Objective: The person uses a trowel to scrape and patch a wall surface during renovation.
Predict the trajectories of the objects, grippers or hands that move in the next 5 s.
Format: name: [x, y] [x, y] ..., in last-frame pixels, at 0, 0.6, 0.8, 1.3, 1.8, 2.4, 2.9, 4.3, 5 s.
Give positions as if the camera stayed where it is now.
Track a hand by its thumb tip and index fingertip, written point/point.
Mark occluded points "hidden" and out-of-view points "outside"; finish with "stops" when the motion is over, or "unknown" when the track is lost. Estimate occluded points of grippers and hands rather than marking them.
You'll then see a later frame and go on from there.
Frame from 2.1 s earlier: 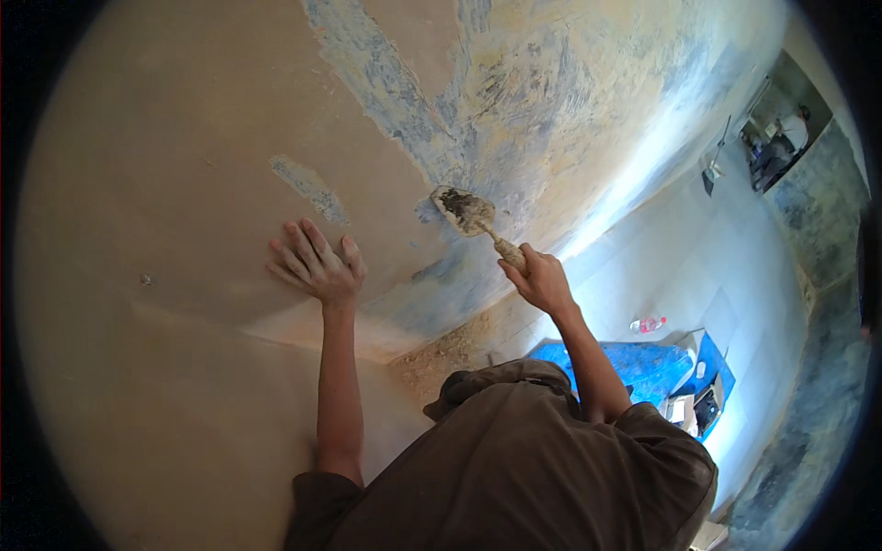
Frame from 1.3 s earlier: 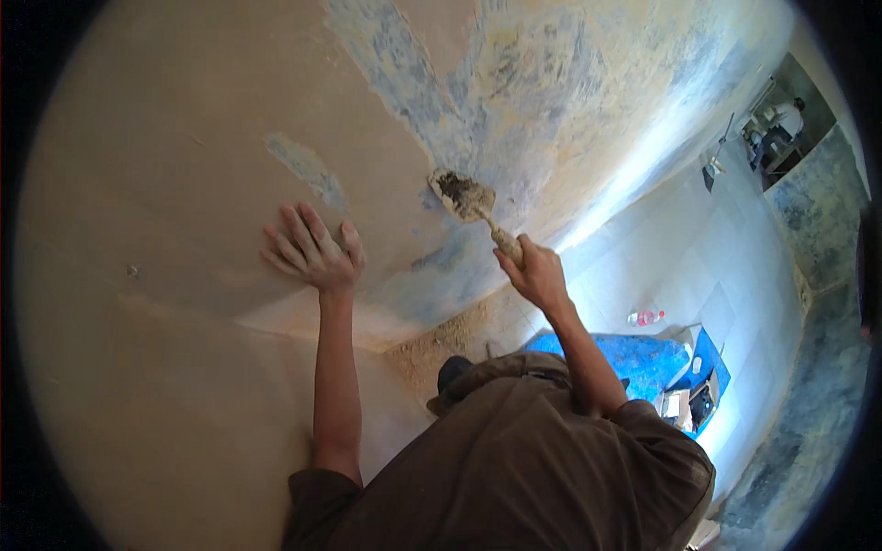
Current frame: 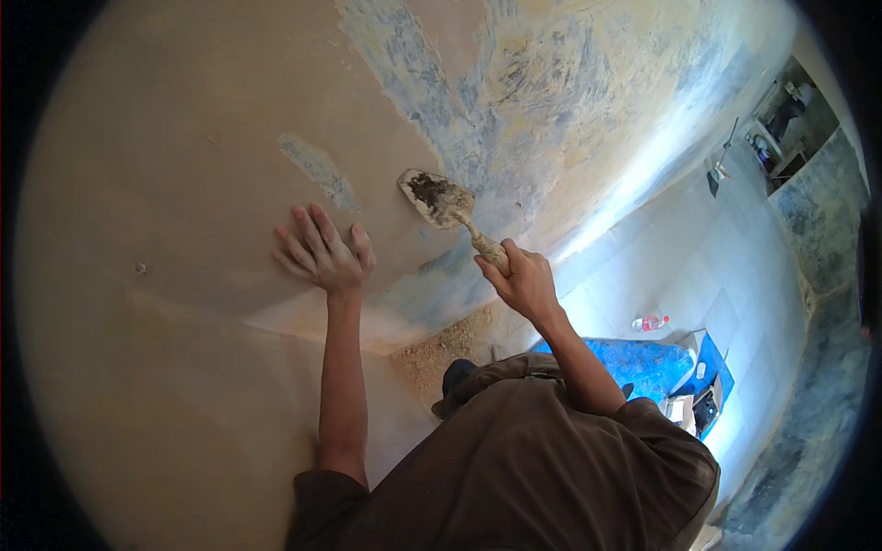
plaster-crusted trowel: [451, 208] [480, 225] [477, 229] [487, 228] [481, 222] [489, 219] [484, 210] [478, 198] [472, 195]
right hand: [486, 268]/[509, 265] [501, 276]/[523, 278] [499, 276]/[521, 278] [505, 280]/[527, 284] [500, 271]/[522, 276] [512, 270]/[535, 276] [508, 262]/[533, 267] [504, 253]/[530, 259] [496, 249]/[520, 257]

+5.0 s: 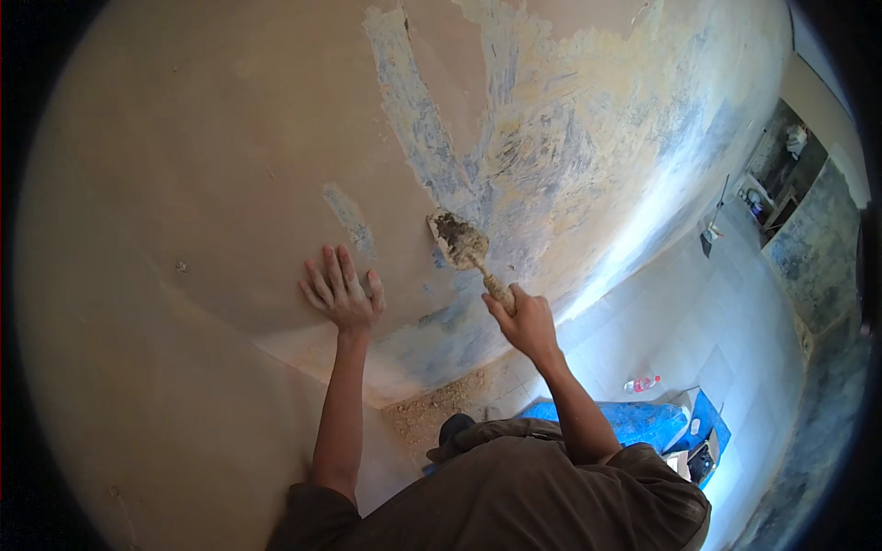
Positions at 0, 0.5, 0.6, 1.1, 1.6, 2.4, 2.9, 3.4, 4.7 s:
plaster-crusted trowel: [469, 251] [476, 255] [466, 243] [458, 230] [494, 256] [474, 248] [468, 242] [475, 248] [470, 239]
right hand: [487, 298]/[509, 307] [490, 303]/[513, 312] [485, 298]/[509, 307] [482, 289]/[507, 295] [514, 314]/[528, 320] [498, 306]/[511, 284] [501, 299]/[512, 279] [505, 302]/[516, 283] [500, 296]/[512, 282]

